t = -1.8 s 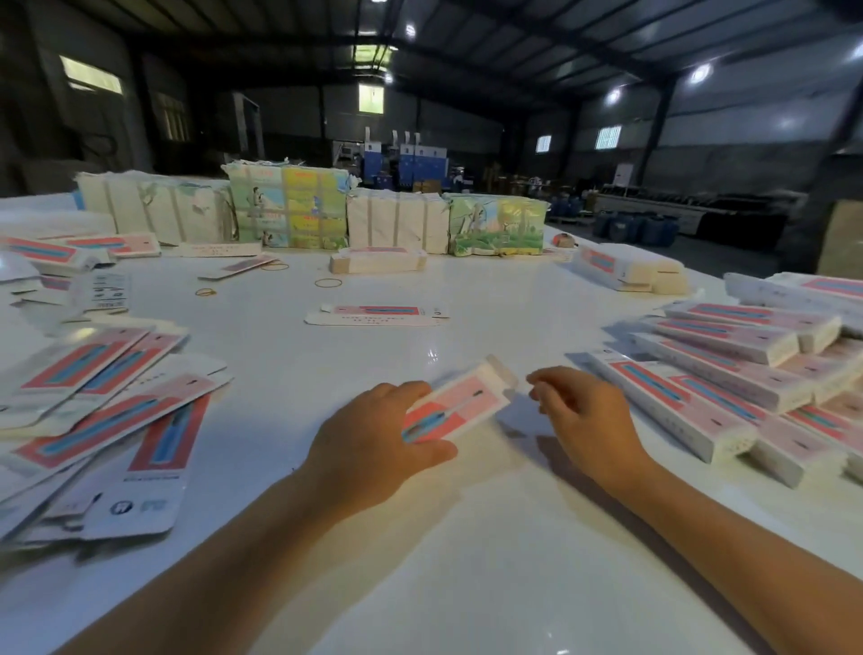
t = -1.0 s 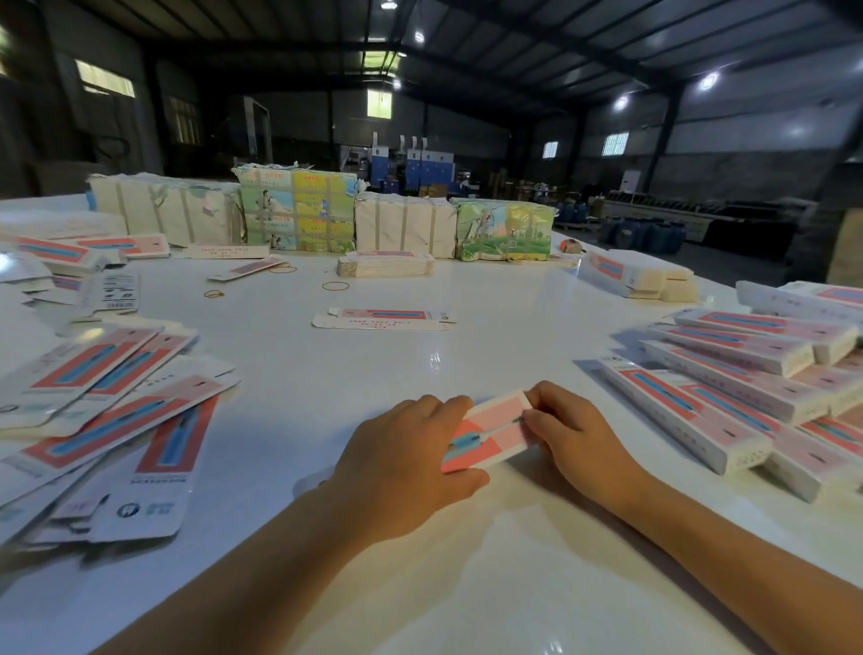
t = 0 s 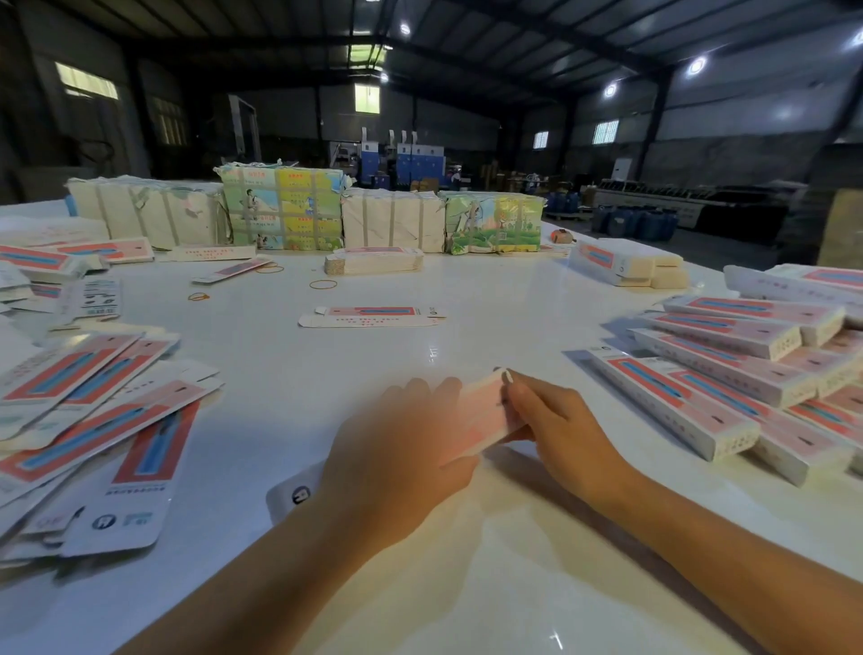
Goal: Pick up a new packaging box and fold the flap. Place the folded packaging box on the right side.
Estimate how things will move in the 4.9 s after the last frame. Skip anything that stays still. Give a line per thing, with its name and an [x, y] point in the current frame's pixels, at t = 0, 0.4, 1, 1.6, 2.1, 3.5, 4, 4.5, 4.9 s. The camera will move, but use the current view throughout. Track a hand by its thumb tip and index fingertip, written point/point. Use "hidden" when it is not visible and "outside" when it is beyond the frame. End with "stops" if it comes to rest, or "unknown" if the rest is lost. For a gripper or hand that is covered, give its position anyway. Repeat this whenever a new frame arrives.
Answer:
pink and white packaging box: [418, 439] [420, 441] [417, 441] [410, 438] [415, 458] hidden hidden hidden hidden
pink and white packaging box: [97, 382] [97, 382] [97, 382] [97, 382] [97, 382] [97, 382] [209, 345] [285, 320] [331, 305]
left hand: [483, 452]/[460, 377] [463, 475]/[448, 398] [463, 463]/[449, 394] [466, 444]/[437, 377] [457, 484]/[441, 416] [462, 444]/[471, 424] unknown
right hand: [514, 375]/[487, 407] [518, 385]/[493, 377] [515, 389]/[496, 406] [496, 397]/[475, 393] [463, 468]/[445, 377] [511, 418]/[503, 416] unknown

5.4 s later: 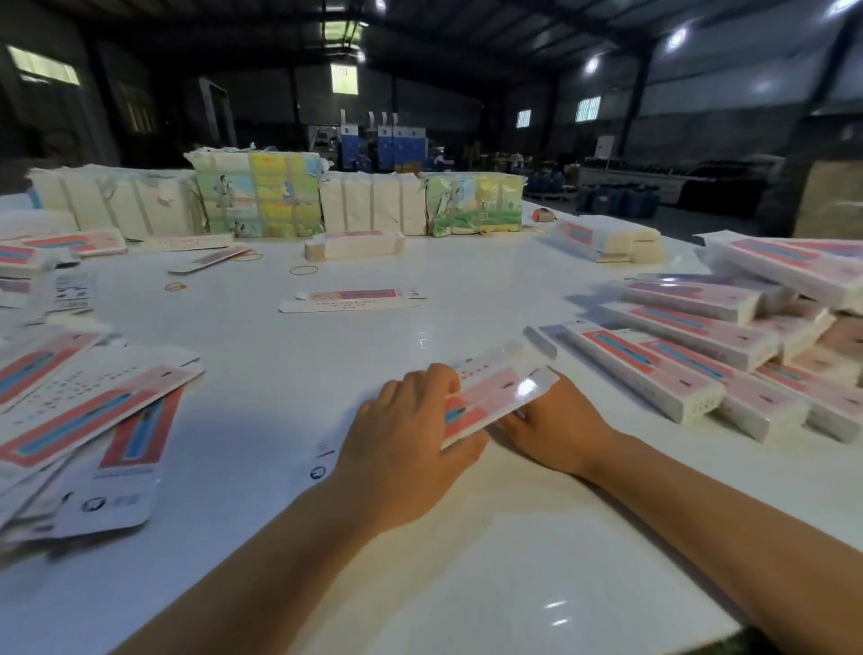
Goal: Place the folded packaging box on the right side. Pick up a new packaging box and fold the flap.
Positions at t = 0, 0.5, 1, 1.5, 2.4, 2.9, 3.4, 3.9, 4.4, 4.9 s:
pink and white packaging box: [431, 419] [386, 405] [399, 414] [404, 407] [414, 415] [407, 409] [390, 428] [791, 259] [673, 283] [569, 304]
left hand: [491, 434]/[458, 389] [464, 397]/[421, 344] [480, 409]/[443, 349] [485, 404]/[442, 346] [496, 406]/[452, 337] [483, 399]/[434, 342] [478, 429]/[429, 393] [470, 435]/[470, 426] [476, 425]/[483, 413] [460, 418]/[464, 404]
right hand: [487, 403]/[468, 401] [496, 362]/[479, 344] [498, 370]/[489, 385] [493, 353]/[513, 302] [519, 358]/[484, 374] [480, 366]/[464, 351] [463, 431]/[440, 361] [757, 291]/[746, 264] [592, 268]/[583, 256] [482, 412]/[473, 408]

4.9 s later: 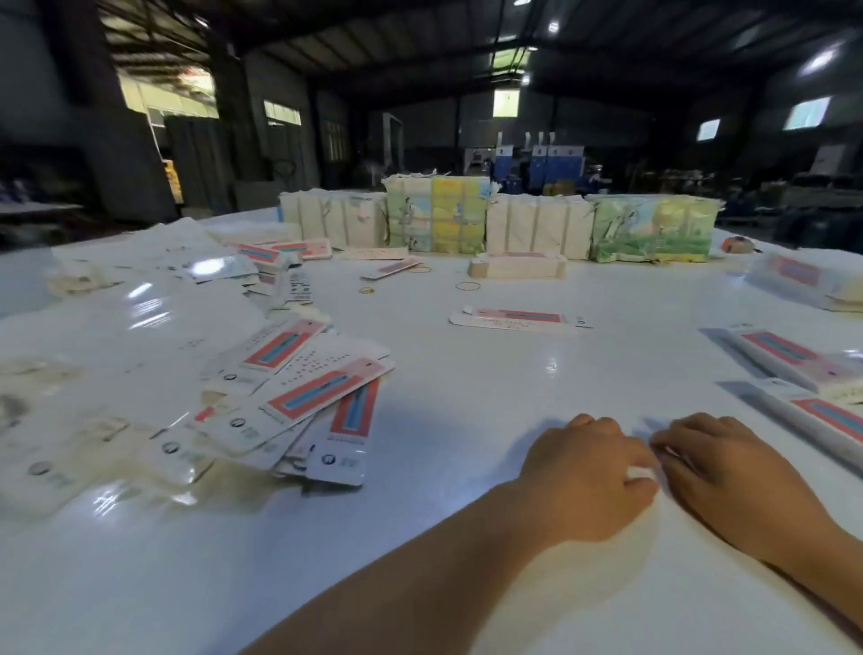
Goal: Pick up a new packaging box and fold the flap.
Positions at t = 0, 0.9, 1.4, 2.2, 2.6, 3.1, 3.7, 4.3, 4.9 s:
pink and white packaging box: [267, 354] [243, 344] [602, 451] [575, 429] [579, 448] [583, 447] [601, 450] [604, 451] [593, 439]
left hand: [648, 466]/[649, 452] [259, 319]/[260, 315] [652, 480]/[661, 412] [629, 430]/[608, 353] [655, 469]/[647, 375] [665, 463]/[648, 372] [678, 462]/[651, 372] [662, 478]/[639, 398] [648, 450]/[620, 380]
right hand: [667, 465]/[653, 458] [673, 464]/[653, 464] [670, 450]/[659, 451] [691, 412]/[678, 388] [699, 420]/[669, 426] [691, 404]/[699, 360] [713, 394]/[676, 408] [711, 411]/[678, 405] [671, 425]/[662, 388]

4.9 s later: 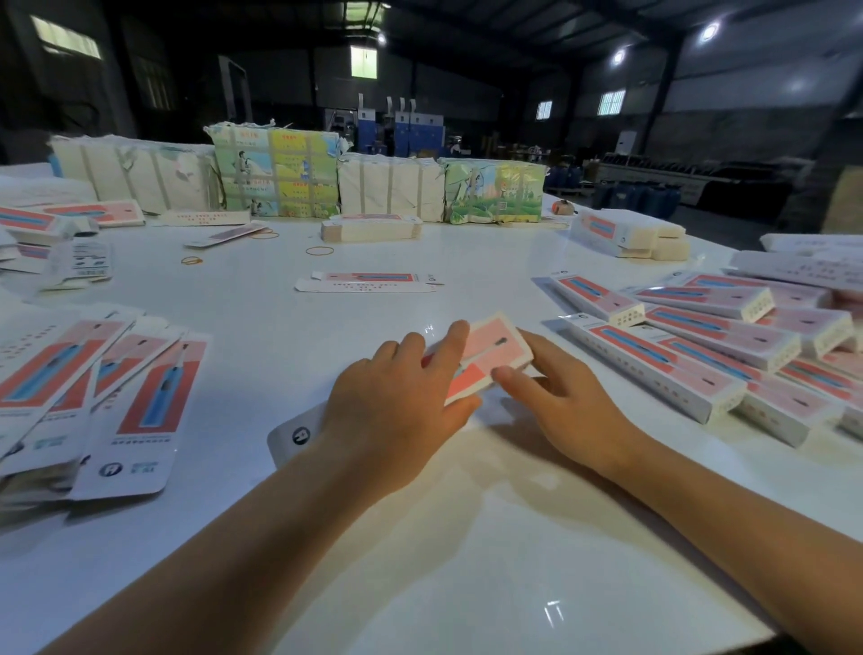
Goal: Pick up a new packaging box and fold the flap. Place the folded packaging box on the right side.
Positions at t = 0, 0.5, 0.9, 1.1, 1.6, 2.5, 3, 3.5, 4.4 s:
pink and white packaging box: [415, 386] [509, 291] [789, 281] [803, 271] [752, 278] stops
pink and white packaging box: hidden hidden hidden hidden hidden hidden [36, 371] [411, 397] [404, 395]
left hand: [473, 389]/[449, 326] [477, 387]/[458, 339] [473, 426]/[471, 421] [476, 428]/[473, 426] [466, 418]/[479, 397] [135, 367]/[100, 373] [109, 352]/[93, 352] [443, 415]/[460, 368] [464, 413]/[439, 298]
right hand: [494, 362]/[484, 329] [536, 327]/[533, 279] [797, 302]/[794, 297] [783, 261]/[789, 235] [474, 378]/[468, 374] [480, 386]/[470, 390] [481, 388]/[470, 394] [499, 377]/[484, 395] [487, 375]/[474, 370]

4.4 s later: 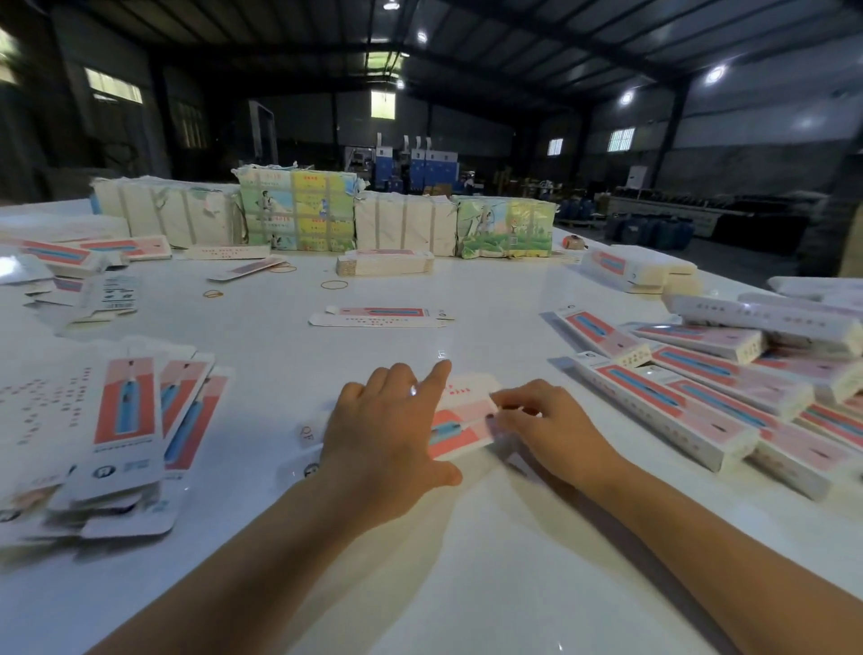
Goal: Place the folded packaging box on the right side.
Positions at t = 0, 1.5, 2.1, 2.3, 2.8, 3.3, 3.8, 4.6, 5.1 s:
pink and white packaging box: [411, 432] [423, 404] [421, 437] [423, 434] [432, 431] [411, 425] [417, 429] [411, 418] [379, 435]
left hand: [471, 452]/[448, 336] [453, 440]/[429, 388] [469, 463]/[447, 394] [476, 456]/[451, 381] [495, 447]/[457, 368] [482, 446]/[434, 379] [485, 451]/[437, 386] [491, 414]/[433, 350] [451, 454]/[434, 366]
right hand: [495, 412]/[482, 408] [503, 391]/[487, 369] [502, 404]/[497, 411] [502, 397]/[498, 400] [502, 380]/[496, 410] [510, 376]/[494, 365] [531, 382]/[496, 377] [509, 370]/[489, 348] [466, 455]/[456, 356]

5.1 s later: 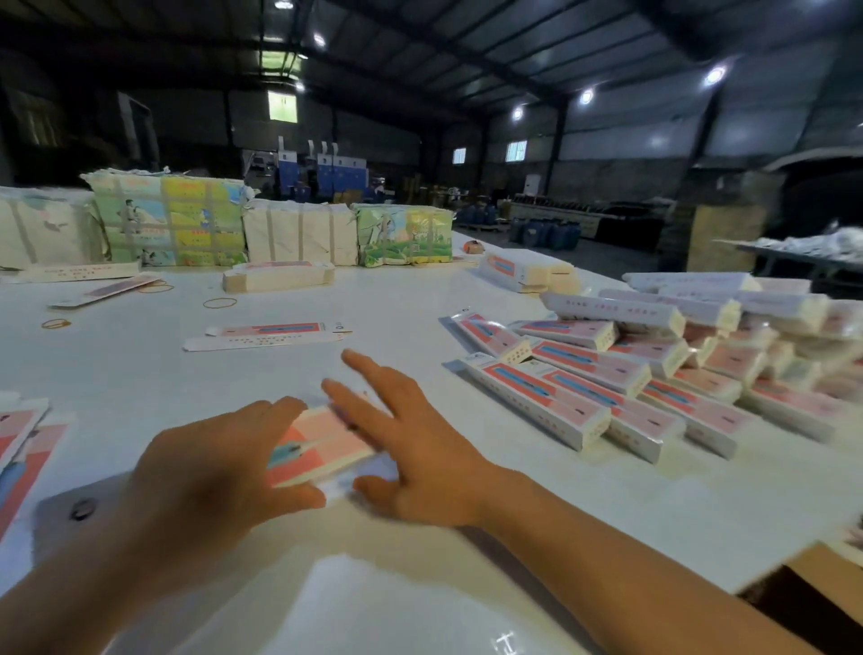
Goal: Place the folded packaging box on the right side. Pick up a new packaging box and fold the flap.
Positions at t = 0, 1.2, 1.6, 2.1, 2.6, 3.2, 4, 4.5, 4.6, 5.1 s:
pink and white packaging box: outside outside outside outside [119, 362] [297, 459] [303, 454] [296, 461] [291, 462] [289, 452]
left hand: [334, 473]/[313, 384] [374, 474]/[375, 442] [332, 440]/[329, 417] outside [142, 355]/[227, 298] [366, 452]/[344, 390] [387, 452]/[348, 369] [370, 478]/[343, 406] [363, 481]/[337, 409] [367, 440]/[330, 418]
right hand: [350, 472]/[330, 372] [431, 382]/[421, 378] [415, 448]/[400, 449] [410, 445]/[398, 454] [399, 434]/[391, 440] [431, 381]/[422, 361] [413, 413]/[407, 362] [393, 426]/[388, 362] [388, 437]/[383, 369] [395, 416]/[393, 365]

